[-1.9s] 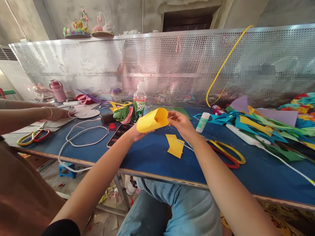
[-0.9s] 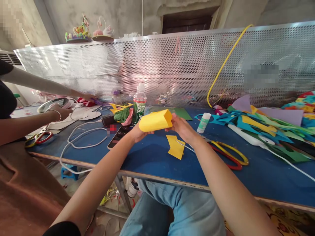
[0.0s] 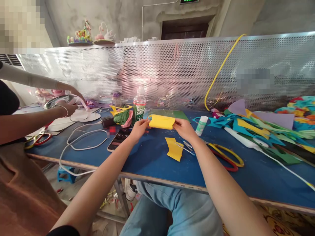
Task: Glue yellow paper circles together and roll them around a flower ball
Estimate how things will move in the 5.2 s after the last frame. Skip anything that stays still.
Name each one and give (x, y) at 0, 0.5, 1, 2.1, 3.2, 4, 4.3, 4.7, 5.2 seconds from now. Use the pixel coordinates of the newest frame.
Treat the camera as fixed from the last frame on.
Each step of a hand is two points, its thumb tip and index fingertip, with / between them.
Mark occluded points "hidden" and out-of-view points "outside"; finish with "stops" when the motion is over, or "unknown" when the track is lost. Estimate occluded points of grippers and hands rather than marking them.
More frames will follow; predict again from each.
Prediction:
curled yellow paper strip: (162, 122) (160, 133) (159, 129) (158, 134) (156, 131) (158, 129) stops
left hand: (150, 122)/(152, 122) (162, 129)/(160, 121) (163, 137)/(163, 124) (162, 145)/(160, 130) (159, 140)/(156, 127) (161, 135)/(159, 125) (160, 138)/(158, 126) (161, 139)/(158, 124) (157, 140)/(157, 129)
right hand: (170, 122)/(168, 125) (165, 124)/(167, 128) (166, 120)/(164, 124) (168, 131)/(165, 126) (156, 134)/(155, 125) (159, 134)/(158, 123) (160, 135)/(158, 124) (160, 136)/(159, 124) (161, 137)/(159, 128)

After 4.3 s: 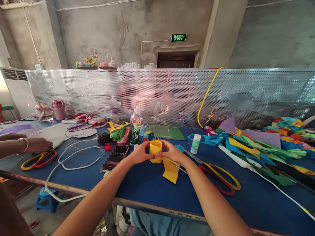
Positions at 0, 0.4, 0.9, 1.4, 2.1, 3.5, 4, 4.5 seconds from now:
curled yellow paper strip: (156, 150) (154, 150) (155, 148) (154, 144) (174, 139) (164, 145) (154, 149) (157, 155)
multicolored flower ball: (149, 137) (149, 137) (149, 137) (149, 137) (145, 129) (158, 134) (154, 134) (156, 138)
left hand: (157, 157)/(155, 144) (157, 158)/(155, 143) (154, 159)/(154, 148) (153, 153)/(153, 146) (159, 141)/(153, 131) (165, 140)/(158, 125) (161, 137)/(155, 128) (162, 142)/(156, 132)
right hand: (156, 154)/(155, 142) (157, 156)/(155, 142) (158, 156)/(156, 146) (158, 151)/(157, 145) (180, 133)/(179, 134) (168, 138)/(165, 138) (162, 141)/(158, 136) (154, 149)/(153, 138)

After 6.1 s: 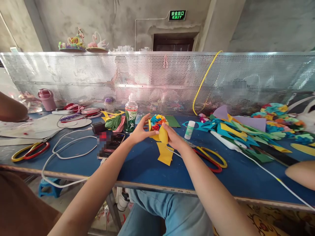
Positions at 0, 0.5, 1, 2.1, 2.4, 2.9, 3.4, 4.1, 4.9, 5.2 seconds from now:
curled yellow paper strip: (160, 134) (156, 137) (164, 128) (159, 129) (157, 125) (141, 114) (142, 140) (143, 141) (144, 144) (144, 144)
multicolored flower ball: (158, 123) (152, 125) (144, 126) (146, 141) (146, 141) (141, 139) (157, 121) (153, 125) (147, 126) (147, 128)
left hand: (158, 132)/(153, 115) (152, 124)/(149, 115) (141, 118)/(142, 120) (152, 130)/(156, 126) (154, 129)/(153, 129) (142, 119)/(140, 119) (141, 146)/(142, 144) (145, 142)/(144, 141) (148, 142)/(144, 133) (151, 144)/(145, 132)
right hand: (161, 123)/(156, 122) (155, 134)/(153, 127) (162, 127)/(163, 124) (154, 132)/(156, 125) (157, 127)/(161, 118) (138, 148)/(142, 130) (153, 123)/(159, 118) (149, 127)/(156, 121) (144, 134)/(151, 119) (144, 136)/(151, 119)

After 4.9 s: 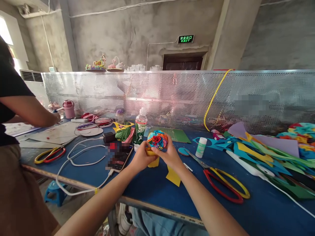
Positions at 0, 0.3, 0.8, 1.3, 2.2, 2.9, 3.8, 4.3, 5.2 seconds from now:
multicolored flower ball: (157, 140) (157, 141) (157, 142) (155, 142) (152, 140) (151, 139) (153, 141) (163, 138) (175, 138)
left hand: (157, 156)/(153, 146) (160, 159)/(154, 145) (161, 160)/(158, 151) (163, 158)/(160, 150) stops
right hand: (154, 148)/(161, 133) (153, 150)/(161, 132) (155, 147)/(161, 134) (155, 147)/(159, 135) (165, 144)/(165, 147) (164, 152)/(164, 154) (159, 145)/(162, 134) (172, 135)/(167, 135) (182, 134)/(176, 133)

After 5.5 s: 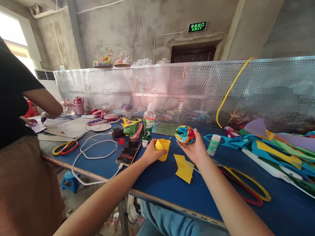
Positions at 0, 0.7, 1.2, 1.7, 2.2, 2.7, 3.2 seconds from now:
multicolored flower ball: (185, 135) (186, 137) (188, 135) (192, 138) (191, 135) (188, 135) (194, 133)
right hand: (195, 129)/(186, 129) (198, 133)/(187, 132) (202, 134)/(190, 131) (208, 134)/(193, 129) (210, 133)/(196, 129) (203, 134)/(190, 130) (206, 134)/(193, 131)

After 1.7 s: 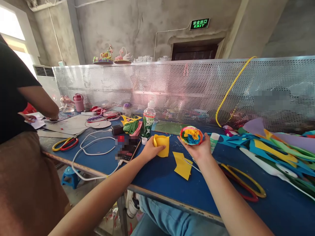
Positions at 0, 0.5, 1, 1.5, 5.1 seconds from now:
multicolored flower ball: (191, 136) (190, 134) (187, 133) (193, 131) (157, 134)

